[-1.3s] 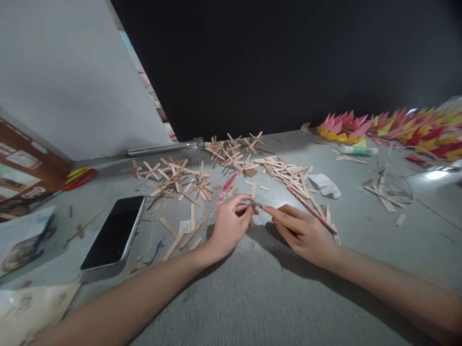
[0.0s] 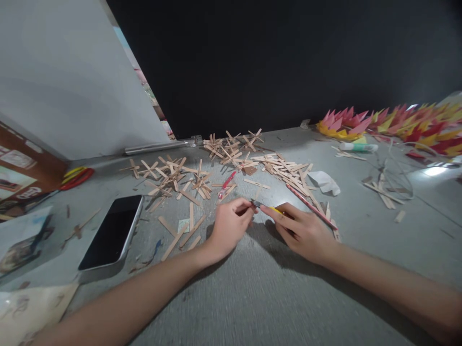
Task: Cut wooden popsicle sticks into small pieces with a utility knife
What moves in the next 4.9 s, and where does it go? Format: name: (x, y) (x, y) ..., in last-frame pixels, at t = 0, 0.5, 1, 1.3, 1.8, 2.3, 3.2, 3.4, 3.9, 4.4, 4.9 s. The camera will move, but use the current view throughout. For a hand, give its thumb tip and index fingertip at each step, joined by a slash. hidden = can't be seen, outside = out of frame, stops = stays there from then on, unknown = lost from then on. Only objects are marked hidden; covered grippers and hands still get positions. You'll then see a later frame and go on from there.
yellow and black utility knife: (279, 214) (280, 214) (283, 210) (279, 215) (278, 215) (278, 216) (274, 224) (273, 225) (270, 217) stops
wooden popsicle stick: (253, 200) (252, 201) (247, 188) (249, 193) stops
left hand: (252, 209)/(256, 214) (252, 207)/(253, 216) (253, 196)/(248, 195) (256, 198)/(249, 200) (257, 201)/(252, 206) (257, 202)/(252, 207) stops
right hand: (277, 223)/(261, 206) (278, 225)/(262, 206) (282, 219)/(273, 196) (277, 221)/(265, 199) (276, 221)/(264, 199) (276, 222)/(264, 200) (273, 232)/(261, 202) (272, 234)/(260, 202) (272, 228)/(259, 200) stops

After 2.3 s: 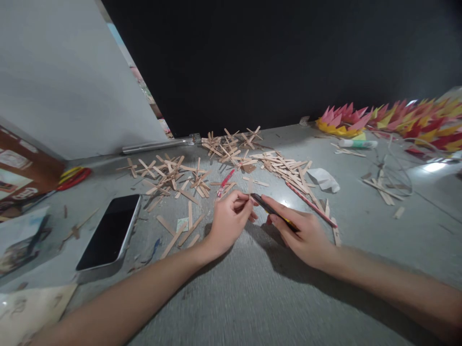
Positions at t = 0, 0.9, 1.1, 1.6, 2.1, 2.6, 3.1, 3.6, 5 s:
yellow and black utility knife: (277, 213) (274, 222) (272, 222) (269, 215) (269, 214) (269, 217) (270, 218) stops
right hand: (275, 219)/(263, 198) (272, 230)/(260, 200) (271, 231)/(259, 200) (271, 226)/(258, 198) (271, 224)/(259, 196) (271, 226)/(257, 198) (271, 226)/(259, 198) (277, 223)/(264, 193) (271, 224)/(258, 199)

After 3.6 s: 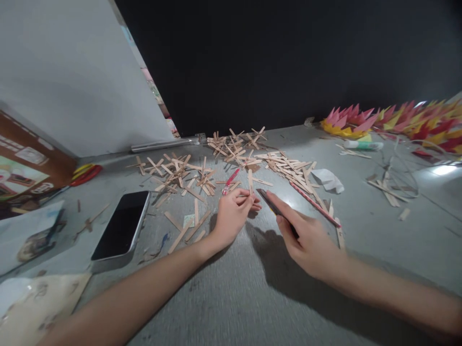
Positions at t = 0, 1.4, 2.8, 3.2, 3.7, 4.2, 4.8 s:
yellow and black utility knife: (279, 212) (277, 214) (275, 224) (276, 226) (280, 228) (281, 212) (291, 202)
wooden popsicle stick: (250, 185) (255, 188) (255, 189) (255, 188) (255, 188) (253, 183) (271, 203)
left hand: (258, 194)/(253, 198) (259, 196)/(256, 200) (259, 196)/(256, 200) (258, 195)/(256, 201) (258, 194)/(254, 199) (257, 190)/(256, 194) (265, 202)/(267, 207)
right hand: (281, 220)/(269, 192) (275, 221)/(263, 197) (270, 218)/(264, 196) (271, 215)/(264, 196) (274, 215)/(265, 195) (278, 217)/(263, 197) (278, 201)/(280, 204)

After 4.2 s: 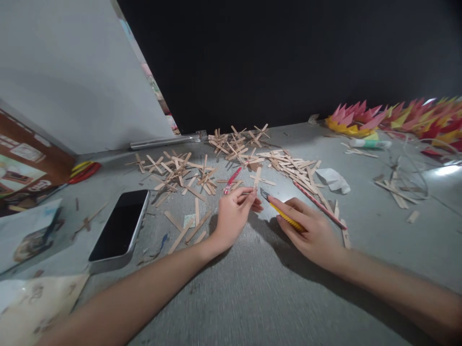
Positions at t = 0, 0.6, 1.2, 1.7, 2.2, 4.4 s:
yellow and black utility knife: (285, 213) (296, 202) (312, 178) (304, 222) (300, 223) (287, 229)
wooden popsicle stick: (256, 183) (274, 204) (275, 228) (269, 236) stops
left hand: (260, 191)/(258, 194) (268, 202)/(270, 208) (272, 216)/(270, 218) (270, 225)/(266, 204) stops
right hand: (282, 218)/(267, 198) (282, 202)/(283, 204) (303, 186)/(304, 173) (303, 230)/(288, 228) (296, 227)/(282, 229) (293, 226)/(298, 239)

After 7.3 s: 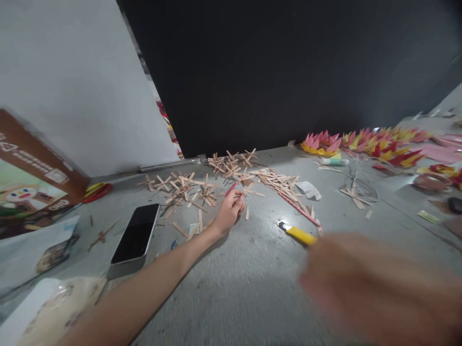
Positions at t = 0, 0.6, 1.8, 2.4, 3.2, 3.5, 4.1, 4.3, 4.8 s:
wooden popsicle stick: (243, 192) (241, 188) (246, 190) (252, 193) (249, 194) (249, 194) (239, 189) stops
short popsicle stick piece: (248, 212) (246, 210) (247, 197) (251, 199) (251, 200) (250, 200) (245, 207) (245, 203) (255, 207)

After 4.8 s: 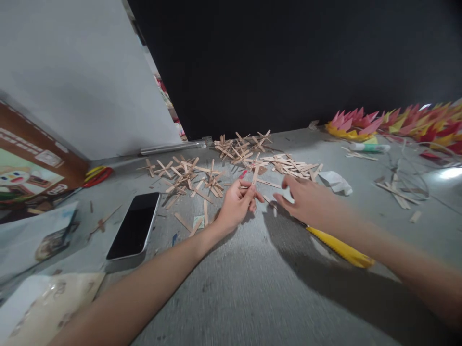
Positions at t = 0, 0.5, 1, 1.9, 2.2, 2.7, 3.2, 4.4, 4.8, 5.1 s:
yellow and black utility knife: (336, 245) (305, 211) (302, 213) (306, 218) (305, 216) (304, 219) (306, 227) (301, 215) stops
wooden popsicle stick: (255, 178) (261, 186) (273, 191) (275, 193) (272, 190) (274, 191) (270, 193) (275, 191) stops
left hand: (258, 185)/(250, 188) (264, 188)/(258, 192) (270, 196)/(265, 201) stops
right hand: (279, 197)/(286, 191) (306, 229)/(305, 232) (294, 229)/(284, 212) (296, 230)/(285, 217) (297, 229)/(286, 217) (296, 228)/(290, 232) (295, 225)/(295, 245) (294, 232)/(285, 204) stops

